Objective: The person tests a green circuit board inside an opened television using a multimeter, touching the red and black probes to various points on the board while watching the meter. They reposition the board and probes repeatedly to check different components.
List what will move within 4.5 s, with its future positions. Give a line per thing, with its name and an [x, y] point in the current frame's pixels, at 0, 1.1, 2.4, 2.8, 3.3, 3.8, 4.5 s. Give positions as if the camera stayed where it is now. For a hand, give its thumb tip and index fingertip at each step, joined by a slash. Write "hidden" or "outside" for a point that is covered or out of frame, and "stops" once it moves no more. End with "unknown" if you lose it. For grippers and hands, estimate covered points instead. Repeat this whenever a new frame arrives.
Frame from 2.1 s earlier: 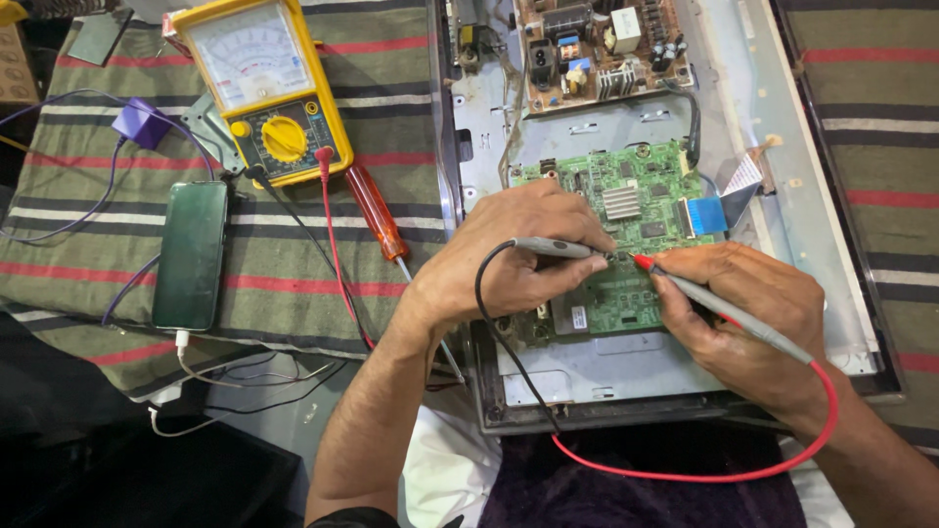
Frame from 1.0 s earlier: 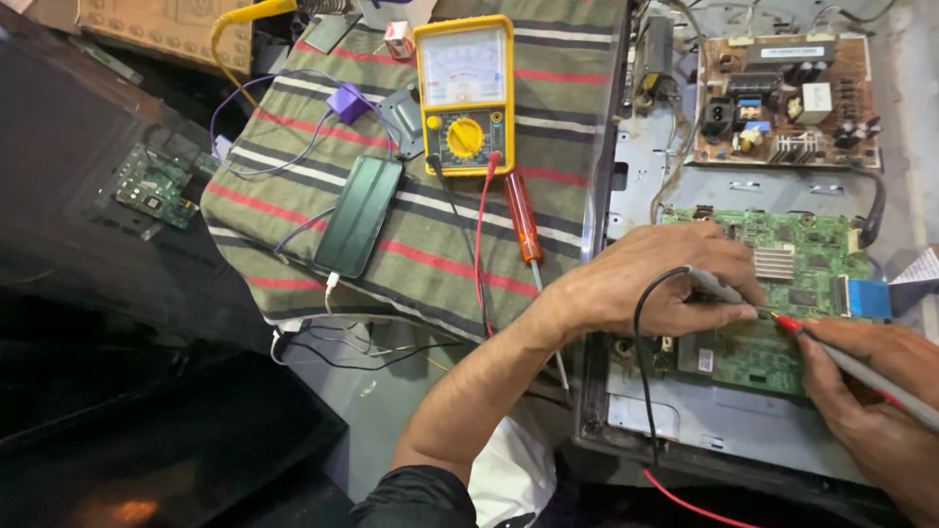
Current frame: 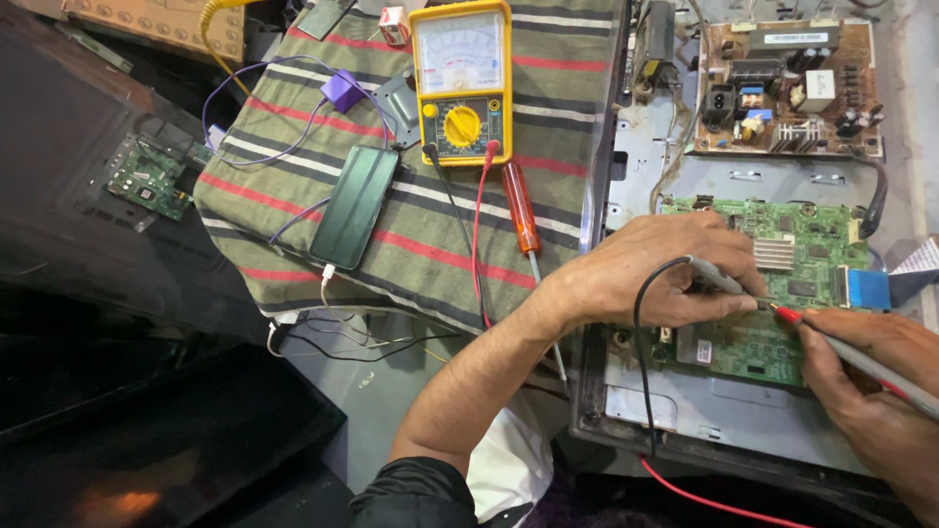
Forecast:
grey test probe with red tip and red lead: [866, 364] [878, 395] [871, 393] [808, 417] [796, 419] stops
grey test probe with black lead: [720, 279] [701, 287] [711, 285] [702, 278] [714, 265] [777, 234] [773, 226]
left hand: [747, 315]/[754, 296] [741, 322]/[747, 302] [741, 316]/[748, 299] [753, 311]/[759, 291] [759, 298]/[762, 282] [808, 291]/[788, 279] [796, 286]/[771, 275]
right hand: [803, 335]/[813, 313] [801, 348]/[808, 334] [793, 350]/[803, 329] [779, 373]/[786, 345] [763, 376]/[774, 342] stops

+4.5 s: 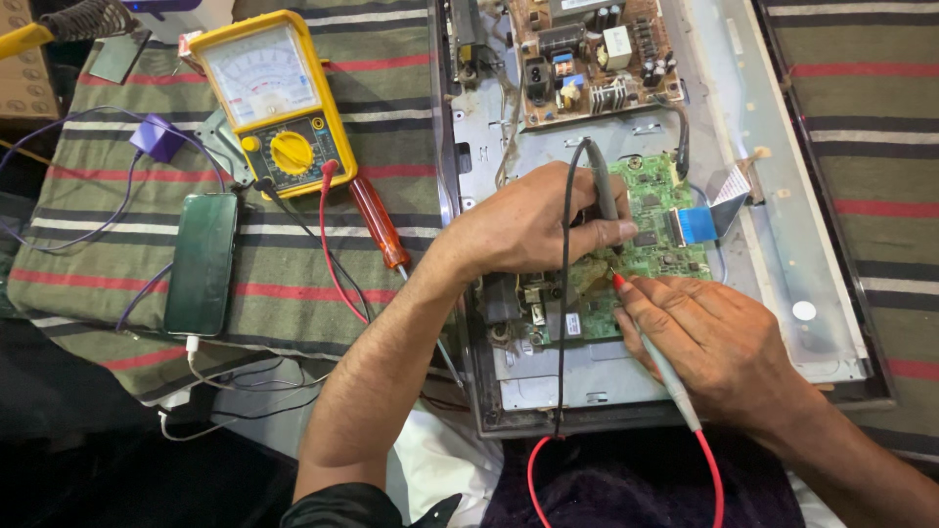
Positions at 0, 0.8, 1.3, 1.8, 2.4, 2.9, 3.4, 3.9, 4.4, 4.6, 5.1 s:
grey test probe with black lead: [602, 182] [610, 183] [624, 170] [617, 178] [612, 185] [614, 185] [612, 185] [616, 187] [618, 186] [619, 183] [631, 172]

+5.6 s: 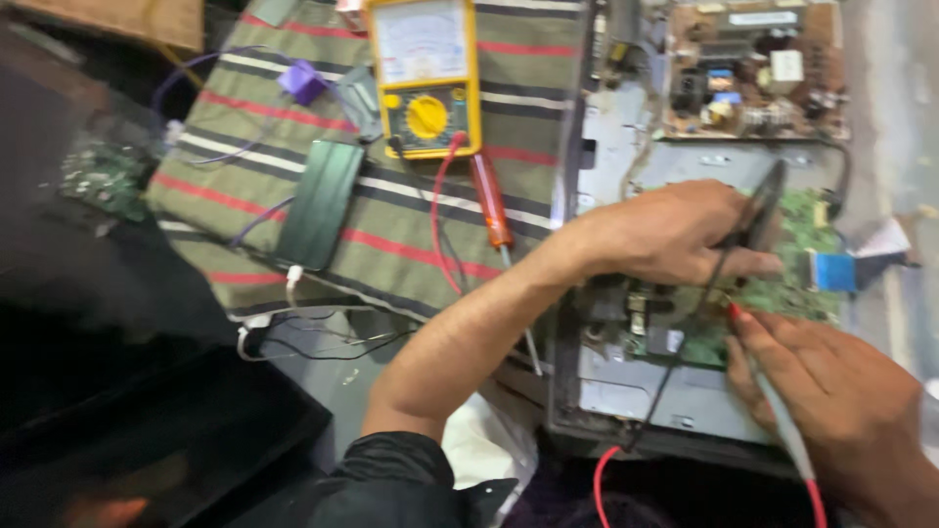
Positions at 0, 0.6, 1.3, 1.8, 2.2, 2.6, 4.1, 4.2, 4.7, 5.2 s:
grey test probe with red tip and red lead: [772, 395] [783, 403] [868, 432] [767, 406] [753, 398] [765, 400] outside [924, 219] [926, 215] [914, 215]
grey test probe with black lead: [766, 205] [759, 215] [619, 306] [550, 346] [561, 356] [561, 356] [582, 367] [582, 366] [585, 363] [580, 300]
left hand: [776, 276]/[739, 254] [774, 278]/[743, 255] [690, 293]/[697, 263] [605, 318]/[600, 291] [621, 321]/[615, 293] [621, 321]/[616, 294] [642, 340]/[634, 306] [643, 338]/[636, 305] [643, 332]/[637, 299] [632, 284]/[629, 259]
right hand: [750, 358]/[746, 319] [744, 350]/[755, 332] [798, 354]/[818, 347] [736, 387]/[712, 334] [730, 384]/[709, 333] [730, 385]/[717, 339] [852, 202]/[835, 187] [843, 202]/[835, 184] [844, 193]/[834, 185] [835, 198]/[828, 191]

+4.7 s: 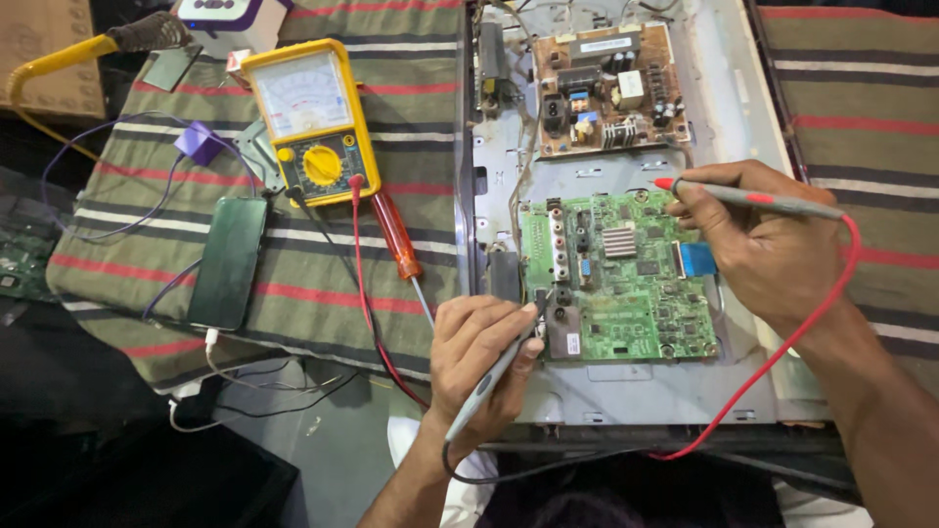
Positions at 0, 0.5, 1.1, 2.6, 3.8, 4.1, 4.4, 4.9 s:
grey test probe with red tip and red lead: [750, 198] [743, 199] [743, 203] [739, 194] [736, 178] [731, 186] stops
grey test probe with black lead: [491, 377] [482, 317] [476, 355] [509, 403] [515, 390] [504, 400] stops
left hand: [540, 338]/[529, 309] [526, 295]/[519, 272] [527, 327]/[524, 312] [554, 365]/[548, 352] [554, 356]/[548, 346] [551, 360]/[545, 347] stops
right hand: [687, 187]/[680, 181] [682, 192]/[678, 187] [679, 197]/[679, 197] [682, 193]/[686, 202] [695, 189]/[698, 196] [680, 193]/[677, 205] stops

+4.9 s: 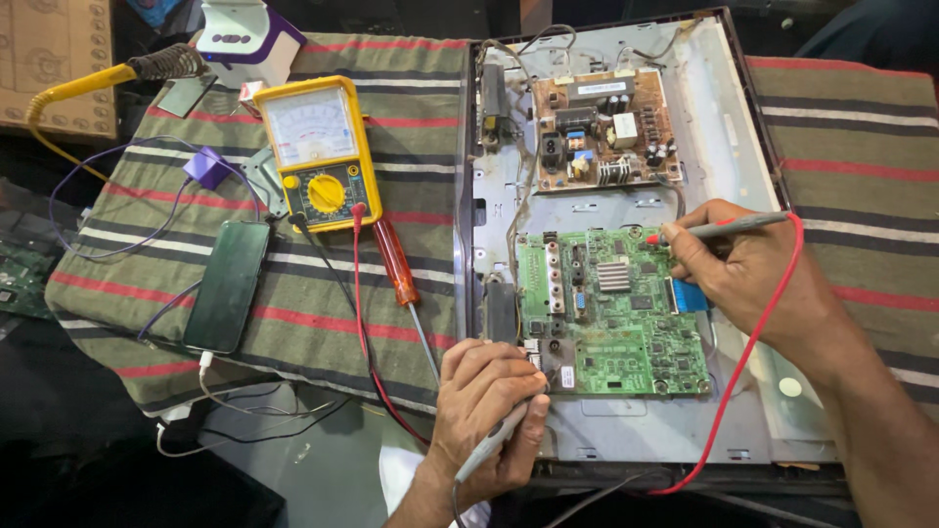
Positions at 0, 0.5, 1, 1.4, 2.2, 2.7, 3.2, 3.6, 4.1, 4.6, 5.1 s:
grey test probe with black lead: [494, 437] [491, 441] [500, 438] [510, 419] [509, 420] [514, 425] [514, 425] [510, 431] [496, 441] stops
right hand: [667, 234]/[667, 246] [668, 235]/[669, 245] [679, 235]/[684, 241] [684, 221]/[696, 230] [680, 218]/[685, 229] [698, 220]/[703, 234] [698, 214]/[693, 220] [686, 217]/[694, 227] [673, 227]/[673, 233] [675, 235]/[678, 240] [674, 235]/[676, 243]

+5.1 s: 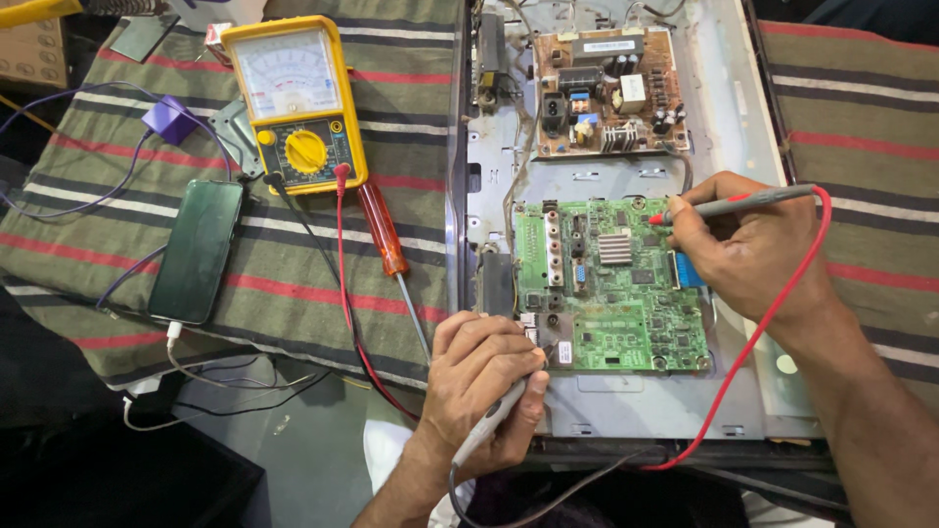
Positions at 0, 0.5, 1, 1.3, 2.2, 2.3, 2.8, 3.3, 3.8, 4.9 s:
grey test probe with red tip and red lead: [734, 204] [736, 201] [715, 198] [717, 197] [733, 198] [728, 200] [725, 205] [735, 201] [734, 201] [710, 170]
grey test probe with black lead: [491, 421] [500, 413] [507, 405] [504, 407] [498, 413] [492, 420] [487, 423] [487, 423] [490, 421] [499, 378]
left hand: [542, 377]/[538, 362] [544, 371]/[541, 355] [545, 370]/[541, 357] [545, 367]/[540, 357] [543, 372]/[539, 357] [541, 374]/[537, 359] [539, 375]/[534, 362] [541, 376]/[537, 360] [541, 377]/[537, 361] [537, 350]/[532, 349]
right hand: [675, 206]/[675, 215] [679, 205]/[687, 216] [679, 198]/[686, 210] [677, 203]/[682, 209] [674, 204]/[681, 215] [673, 209]/[674, 220] [667, 209]/[668, 227] [674, 201]/[675, 213] [675, 200]/[675, 214] [661, 179]/[667, 188]

